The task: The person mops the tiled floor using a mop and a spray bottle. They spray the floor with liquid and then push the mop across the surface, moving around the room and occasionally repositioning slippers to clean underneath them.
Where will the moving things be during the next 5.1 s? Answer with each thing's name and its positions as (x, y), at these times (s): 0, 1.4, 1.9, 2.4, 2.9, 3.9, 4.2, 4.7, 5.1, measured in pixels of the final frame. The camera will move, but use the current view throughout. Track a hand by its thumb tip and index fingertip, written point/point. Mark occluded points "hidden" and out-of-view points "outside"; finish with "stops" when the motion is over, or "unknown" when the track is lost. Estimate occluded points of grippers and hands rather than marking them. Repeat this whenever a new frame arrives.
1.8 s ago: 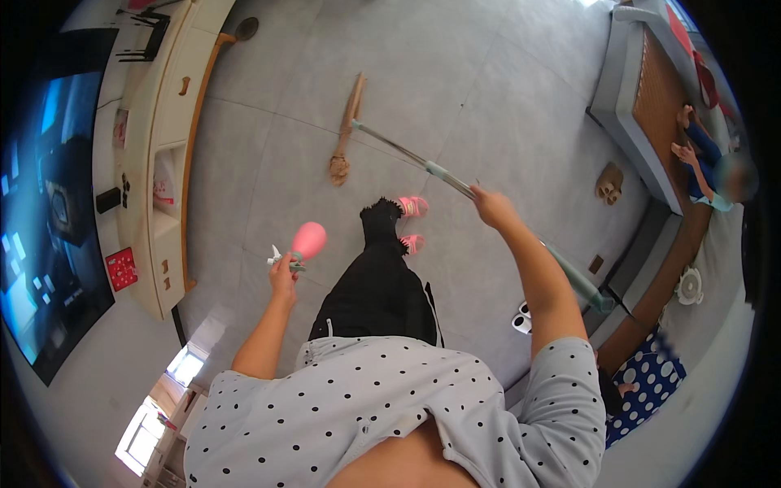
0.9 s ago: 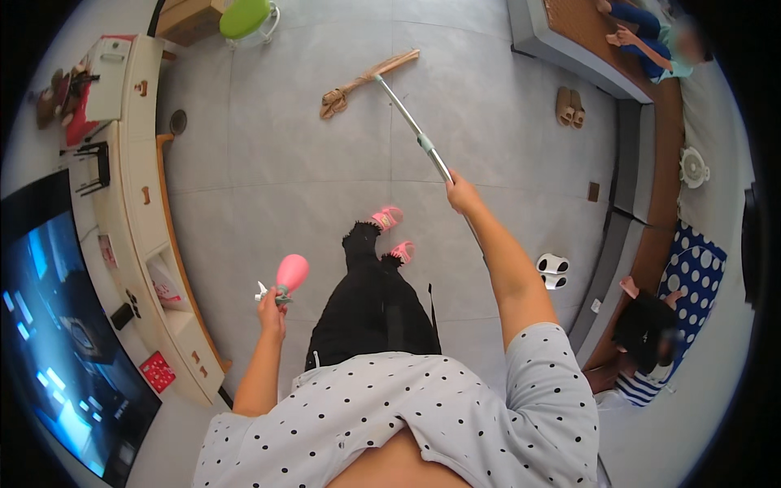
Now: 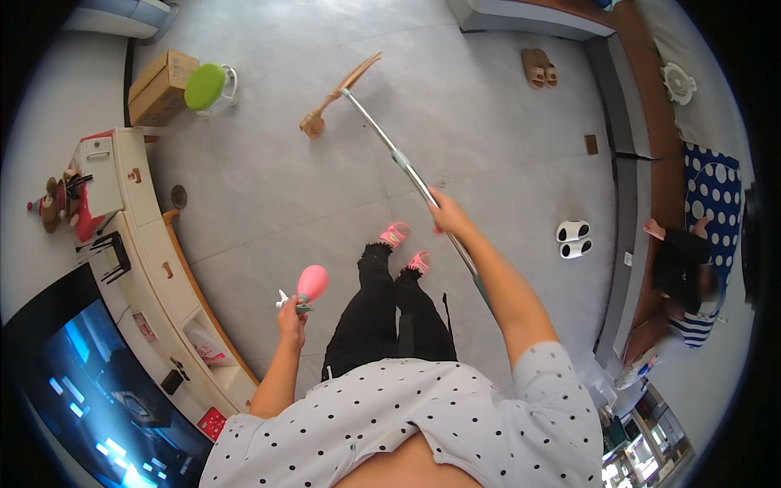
mop with metal pole and tan cloth: (400, 159) (384, 113) (488, 313) (450, 190) (307, 112) (391, 103) (379, 92) (487, 289) (470, 298)
pink spray bottle: (310, 285) (304, 280) (295, 290) (325, 243) (292, 319) (311, 278) (301, 300) (311, 320) (322, 351)
left hand: (292, 298)/(298, 301) (284, 298)/(290, 300) (282, 287)/(287, 293) (302, 262)/(308, 264) (284, 333)/(290, 335) (297, 298)/(303, 301) (291, 317)/(297, 320) (303, 331)/(310, 333) (311, 361)/(317, 362)
right hand: (429, 204)/(428, 190) (399, 144)/(400, 138) (494, 361)/(501, 345) (471, 249)/(474, 230) (336, 133)/(335, 129) (422, 139)/(420, 129) (404, 125)/(400, 116) (503, 333)/(506, 316) (490, 345)/(493, 327)

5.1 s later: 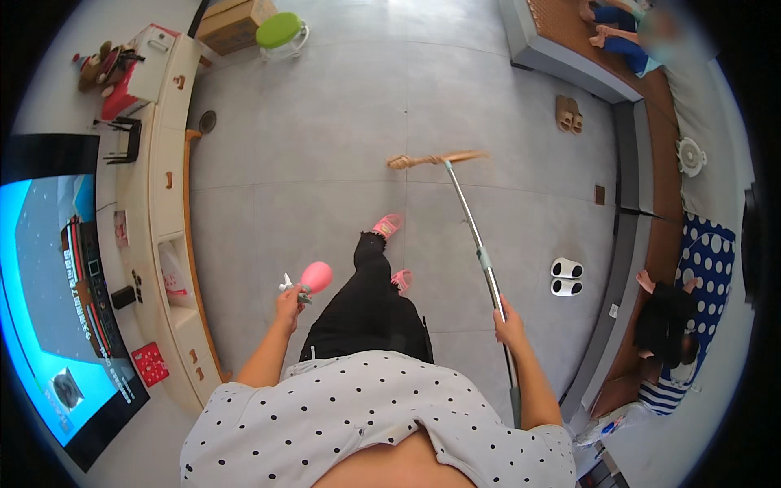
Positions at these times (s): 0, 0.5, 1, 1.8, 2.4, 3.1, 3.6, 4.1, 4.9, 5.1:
mop with metal pole and tan cloth: (483, 257) (371, 169) (444, 248) (455, 241) (483, 404) (519, 263) (475, 383) (502, 368) (478, 459) (474, 461)
pink spray bottle: (314, 279) (267, 304) (268, 226) (290, 216) (341, 308) (376, 283) (389, 279) (433, 297) (402, 389) (407, 394)
left hand: (297, 285)/(303, 290) (257, 306)/(262, 309) (254, 234)/(260, 240) (270, 215)/(271, 223) (321, 299)/(320, 305) (358, 282)/(356, 288) (379, 271)/(375, 277) (426, 290)/(420, 293) (396, 386)/(392, 388) (397, 394)/(394, 396)
right hand: (495, 312)/(501, 295) (406, 206)/(406, 193) (464, 295)/(468, 280) (452, 288)/(456, 277) (473, 436)/(479, 429) (508, 298)/(509, 290) (458, 417)/(466, 411) (480, 401)/(486, 392) (467, 482)/(473, 475) (461, 485)/(468, 479)

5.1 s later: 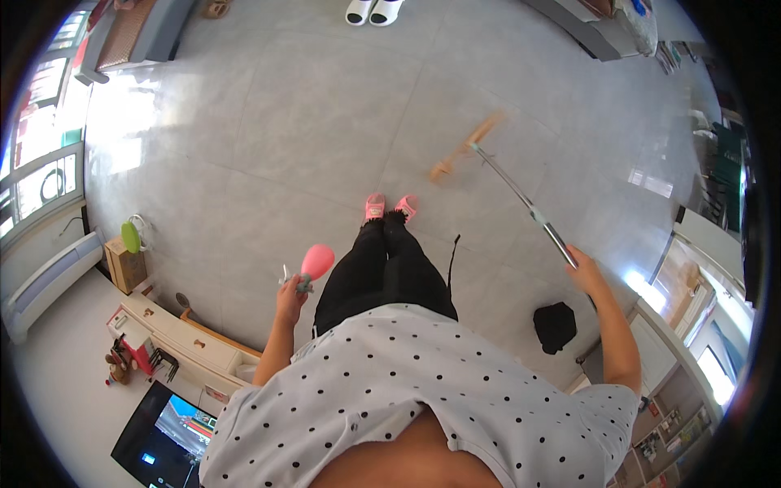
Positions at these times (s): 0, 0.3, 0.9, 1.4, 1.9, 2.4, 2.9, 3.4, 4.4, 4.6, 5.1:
mop with metal pole and tan cloth: (537, 216) (452, 176) (559, 214) (601, 237) (512, 224) (608, 220) (611, 258) (523, 342) (602, 265) (552, 296) (567, 265)
pink spray bottle: (315, 265) (313, 265) (381, 314) (464, 346) (514, 379) (575, 357) (593, 342) (603, 349) (599, 334) (599, 340) (599, 347)
left hand: (294, 277)/(302, 281) (297, 276)/(304, 280) (365, 332)/(371, 332) (460, 355)/(463, 353) (514, 386)/(517, 383) (571, 367)/(575, 363) (596, 346)/(599, 343) (607, 354)/(610, 349) (603, 338)/(606, 334) (603, 344)/(607, 339) (603, 351)/(606, 347)
right hand: (566, 262)/(566, 242) (491, 217)/(487, 200) (590, 246)/(586, 231) (627, 264)/(623, 249) (541, 229)/(533, 223) (635, 227)/(628, 217) (643, 253)/(635, 244) (543, 325)/(538, 323) (633, 253)/(625, 248) (579, 280)/(571, 275) (597, 255)/(589, 251)

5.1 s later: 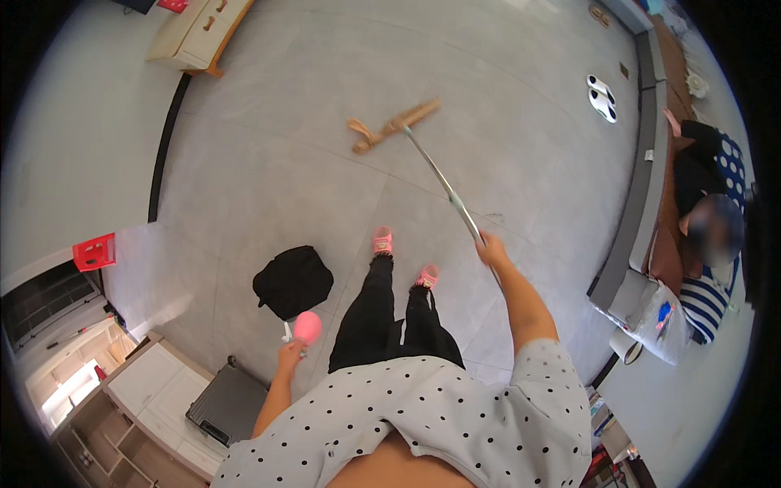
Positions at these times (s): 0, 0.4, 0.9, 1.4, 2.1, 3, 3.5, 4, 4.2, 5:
mop with metal pole and tan cloth: (455, 201) (513, 290) (441, 124) (475, 144) (488, 346) (532, 287) (457, 380) (454, 339) (449, 306) (494, 351)
pink spray bottle: (306, 329) (336, 309) (336, 302) (314, 244) (365, 276) (353, 310) (325, 306) (323, 320) (323, 335) (328, 355)
left hand: (302, 340)/(307, 346) (331, 321)/(333, 327) (330, 312)/(333, 320) (309, 263)/(310, 273) (356, 283)/(349, 292) (339, 320)/(333, 326) (317, 314)/(310, 318) (315, 326)/(309, 330) (311, 344)/(306, 348) (319, 367)/(321, 364)
right hand: (478, 244)/(476, 234) (525, 336)/(529, 322) (461, 165)/(461, 157) (488, 187)/(488, 176) (478, 388)/(485, 377) (515, 319)/(514, 312) (437, 409)/(444, 401) (441, 375)/(445, 363) (443, 339)/(446, 329) (484, 386)/(491, 376)

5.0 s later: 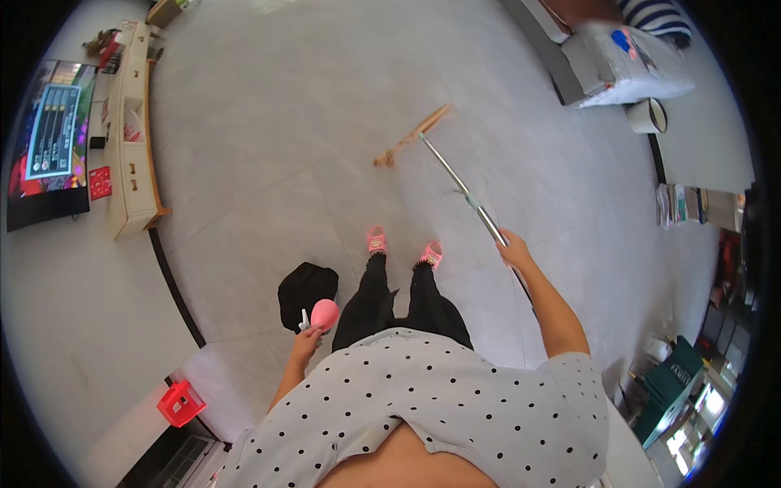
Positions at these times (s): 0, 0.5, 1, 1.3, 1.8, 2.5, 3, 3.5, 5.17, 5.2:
mop with metal pole and tan cloth: (472, 201) (436, 156) (494, 267) (492, 249) (502, 220) (364, 175) (278, 128) (227, 86) outside outside
pink spray bottle: (322, 316) (320, 309) (343, 270) (360, 272) (348, 298) (352, 146) (290, 95) (325, 66) outside outside
left hand: (320, 331)/(324, 328) (304, 331)/(311, 317) (328, 294)/(298, 259) (338, 294)/(325, 256) (339, 291)/(318, 263) (377, 169)/(369, 168) (291, 106)/(279, 119) (225, 70)/(220, 78) outside outside
right hand: (497, 241)/(498, 228) (457, 194)/(454, 191) (505, 314)/(508, 302) (498, 292)/(501, 283) (503, 216)/(500, 214) (367, 161)/(363, 160) (287, 111)/(287, 60) (313, 42)/(319, 23) outside outside

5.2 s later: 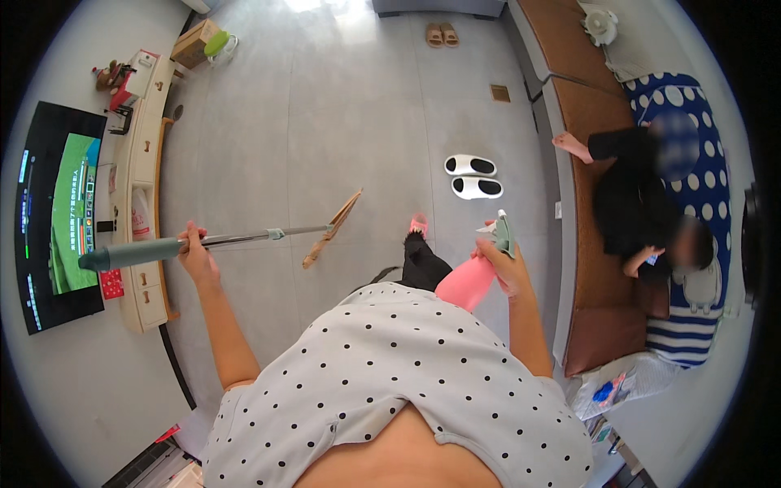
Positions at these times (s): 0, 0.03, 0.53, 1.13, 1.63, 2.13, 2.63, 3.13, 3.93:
mop with metal pole and tan cloth: (269, 234) (270, 221) (290, 73) outside (327, 9) (327, 14) (361, 22) (360, 34) (352, 37)
pink spray bottle: (471, 277) (474, 262) (470, 97) (482, 19) (473, 25) (454, 46) (456, 41) (456, 35) (389, 26)
pair of brown slippers: (442, 35) (442, 35) (442, 35) (442, 35) (442, 35) (442, 35) (441, 34) (438, 30) (371, 23)
left hand: (189, 223)/(192, 235) (188, 214)/(190, 225) (216, 54)/(217, 62) outside outside (334, 19)/(329, 17) (360, 29)/(366, 24) (377, 38)/(376, 38) (374, 39)/(373, 39)
right hand: (485, 241)/(486, 227) (486, 227)/(486, 212) (474, 75)/(467, 65) (483, 14)/(486, 6) (457, 22)/(456, 13) (443, 41)/(439, 35) (445, 36)/(440, 32) (446, 33)/(439, 28) (377, 23)/(370, 19)

